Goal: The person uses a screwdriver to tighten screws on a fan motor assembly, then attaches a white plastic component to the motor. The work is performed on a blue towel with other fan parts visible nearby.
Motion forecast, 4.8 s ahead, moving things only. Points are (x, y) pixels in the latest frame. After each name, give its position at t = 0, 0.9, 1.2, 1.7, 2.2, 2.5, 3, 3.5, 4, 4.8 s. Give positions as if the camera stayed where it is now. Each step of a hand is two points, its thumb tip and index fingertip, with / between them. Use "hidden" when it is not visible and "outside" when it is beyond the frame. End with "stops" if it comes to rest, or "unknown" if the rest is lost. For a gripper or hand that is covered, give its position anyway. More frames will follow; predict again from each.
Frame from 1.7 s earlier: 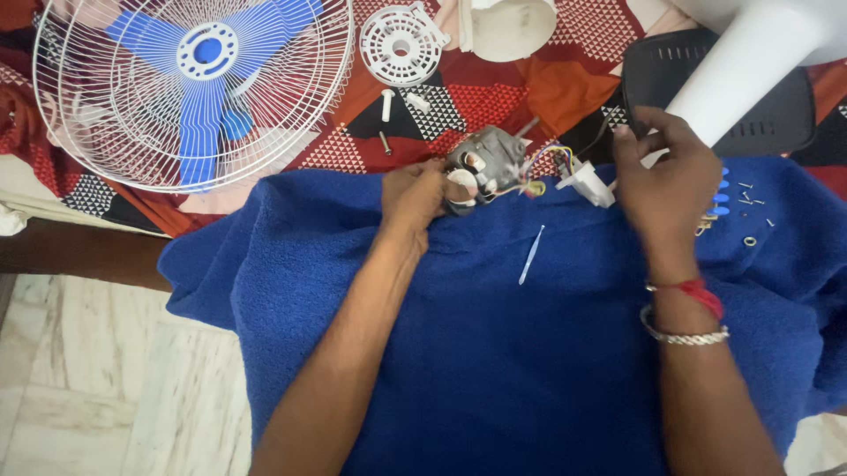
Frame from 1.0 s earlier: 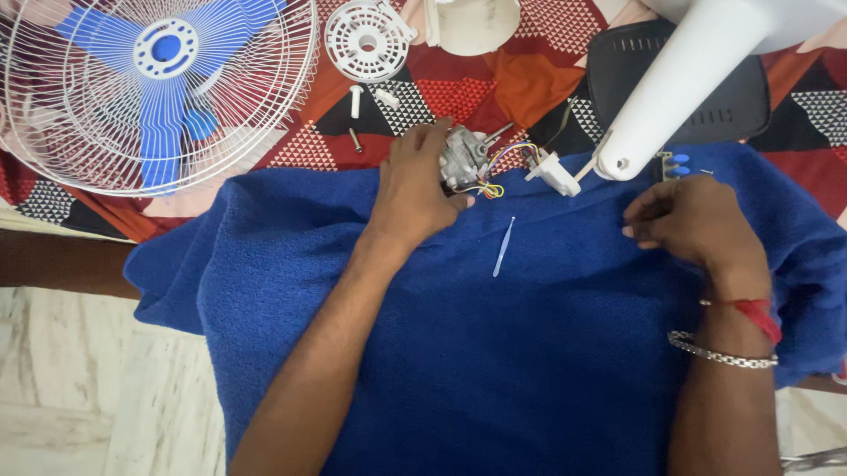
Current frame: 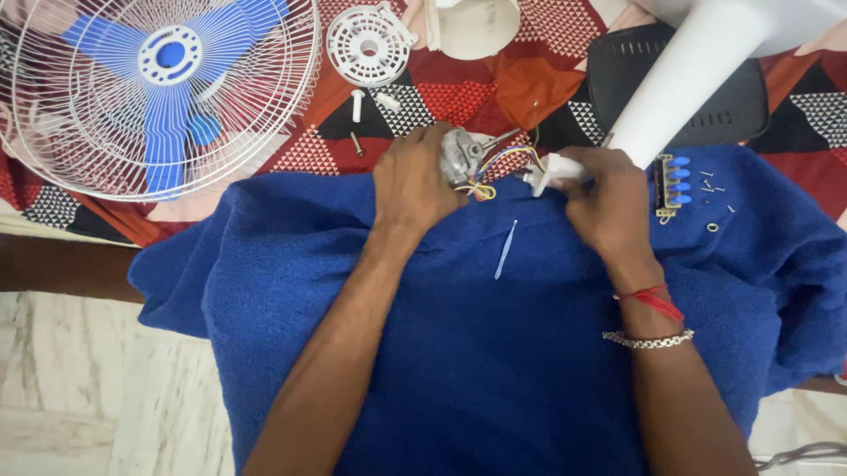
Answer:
grey metal fan motor: (459, 157) (464, 166) (452, 174) (457, 182) (459, 176) (446, 181) (448, 187) (448, 189) (448, 189) (433, 180)
white plastic neck bracket: (559, 171) (595, 145) (573, 158) (572, 179) (572, 171) (563, 168) (541, 175) (545, 190) (545, 187) (543, 197)
left hand: (467, 196)/(448, 131) (452, 192)/(466, 131) (451, 219)/(431, 124) (479, 188)/(442, 152) (467, 169)/(440, 165) (476, 161)/(413, 165) (477, 171)/(419, 154) (477, 176)/(436, 168) (473, 174)/(449, 169) (528, 227)/(536, 145)
right hand: (557, 179)/(561, 151) (603, 140)/(631, 119) (576, 159)/(589, 131) (577, 180)/(584, 155) (580, 174)/(590, 149) (569, 172)/(581, 148) (548, 192)/(554, 172) (537, 216)/(553, 193) (540, 210)/(548, 157) (546, 221)/(549, 121)

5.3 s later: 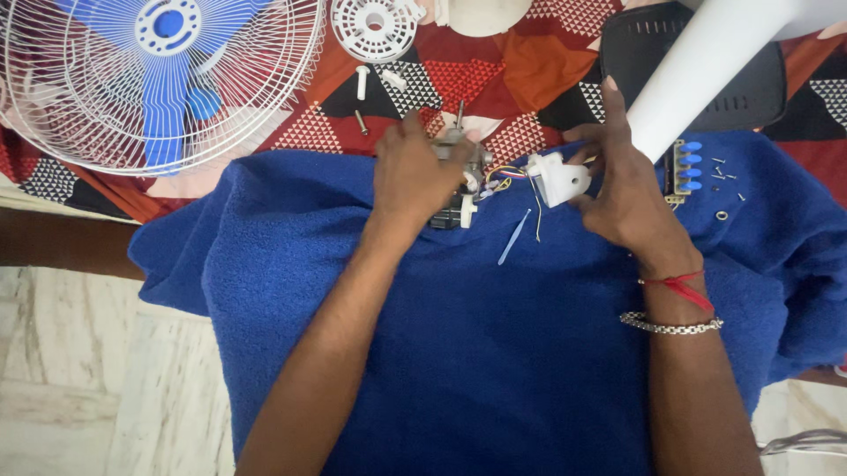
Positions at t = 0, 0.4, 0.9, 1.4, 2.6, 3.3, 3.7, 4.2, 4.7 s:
grey metal fan motor: (459, 175) (459, 175) (465, 177) (466, 177) (466, 178) (465, 176) (463, 175) (467, 174) (473, 162)
white plastic neck bracket: (559, 178) (556, 179) (558, 173) (556, 172) (557, 166) (551, 162) (552, 160) (560, 160) (564, 163)
left hand: (473, 140)/(411, 114) (494, 164)/(416, 145) (485, 146)/(421, 145) (491, 149)/(434, 143) (484, 151)/(442, 141) (484, 149)/(440, 142) (477, 145)/(475, 156) (488, 142)/(450, 133) (504, 155)/(449, 122)
right hand: (574, 196)/(614, 81) (564, 202)/(571, 105) (551, 206)/(554, 137) (545, 202)/(549, 142) (540, 195)/(583, 117) (534, 191)/(580, 111) (541, 181)/(569, 117) (549, 183)/(585, 106) (547, 192)/(563, 142)

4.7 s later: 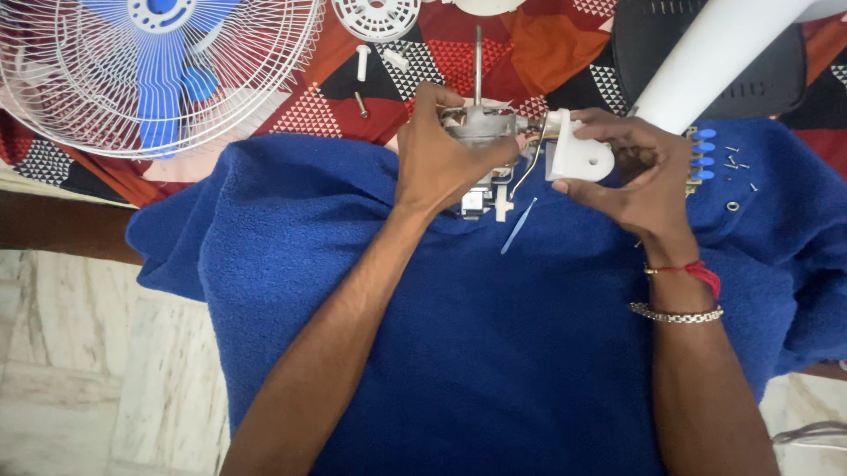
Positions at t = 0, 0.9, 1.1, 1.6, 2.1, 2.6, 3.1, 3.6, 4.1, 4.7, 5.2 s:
grey metal fan motor: (484, 148) (498, 140) (495, 136) (479, 161) (478, 172) (478, 169) (504, 156) (487, 169) (484, 172) (490, 166) (510, 152)
white plastic neck bracket: (578, 151) (592, 135) (596, 130) (575, 148) (575, 168) (572, 165) (591, 141) (578, 162) (560, 162) (558, 157) (571, 171)
left hand: (516, 142)/(460, 106) (520, 166)/(486, 104) (522, 157)/(482, 101) (508, 136)/(461, 116) (496, 129)/(492, 152) (501, 132)/(490, 147) (528, 181)/(501, 120) (516, 144)/(467, 124) (511, 141)/(465, 126) (522, 152)/(475, 133) (528, 183)/(506, 118)
right hand: (559, 181)/(578, 129) (622, 116)/(592, 139) (604, 128)/(595, 126) (557, 176)/(567, 136) (557, 191)/(561, 153) (554, 200)/(563, 141) (620, 127)/(591, 142) (556, 202)/(562, 114) (547, 140)/(540, 124) (540, 159)/(548, 138) (562, 149)/(554, 147)

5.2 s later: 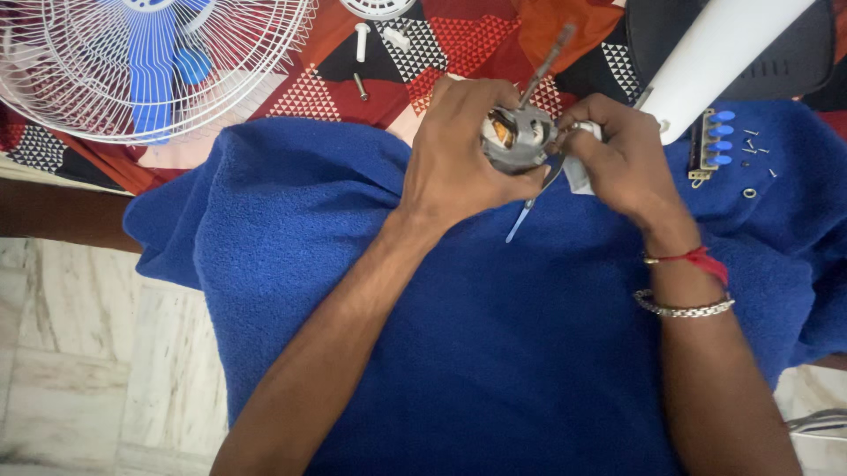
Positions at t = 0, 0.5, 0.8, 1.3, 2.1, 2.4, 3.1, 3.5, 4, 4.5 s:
grey metal fan motor: (516, 139) (520, 137) (503, 134) (487, 167) (490, 166) (496, 154) (501, 173) (499, 178) (495, 181) (492, 184)
white plastic neck bracket: (580, 159) (600, 169) (593, 159) (595, 160) (589, 182) (593, 177) (603, 175) (597, 163) (593, 176) (582, 177)
left hand: (535, 172)/(513, 102) (535, 169)/(528, 99) (542, 148)/(497, 85) (514, 123)/(496, 130) (528, 143)/(487, 126) (534, 161)/(490, 109) (532, 135)/(508, 132) (526, 119)/(519, 153) (525, 129)/(497, 151) (522, 133)/(489, 156)
right hand: (572, 135)/(562, 133) (593, 144)/(569, 132) (568, 157)/(574, 114) (564, 179)/(578, 124) (564, 160)/(562, 138) (577, 139)/(573, 128) (575, 167)/(578, 135) (577, 171)/(568, 137) (567, 174)/(561, 155) (556, 184)/(556, 164)

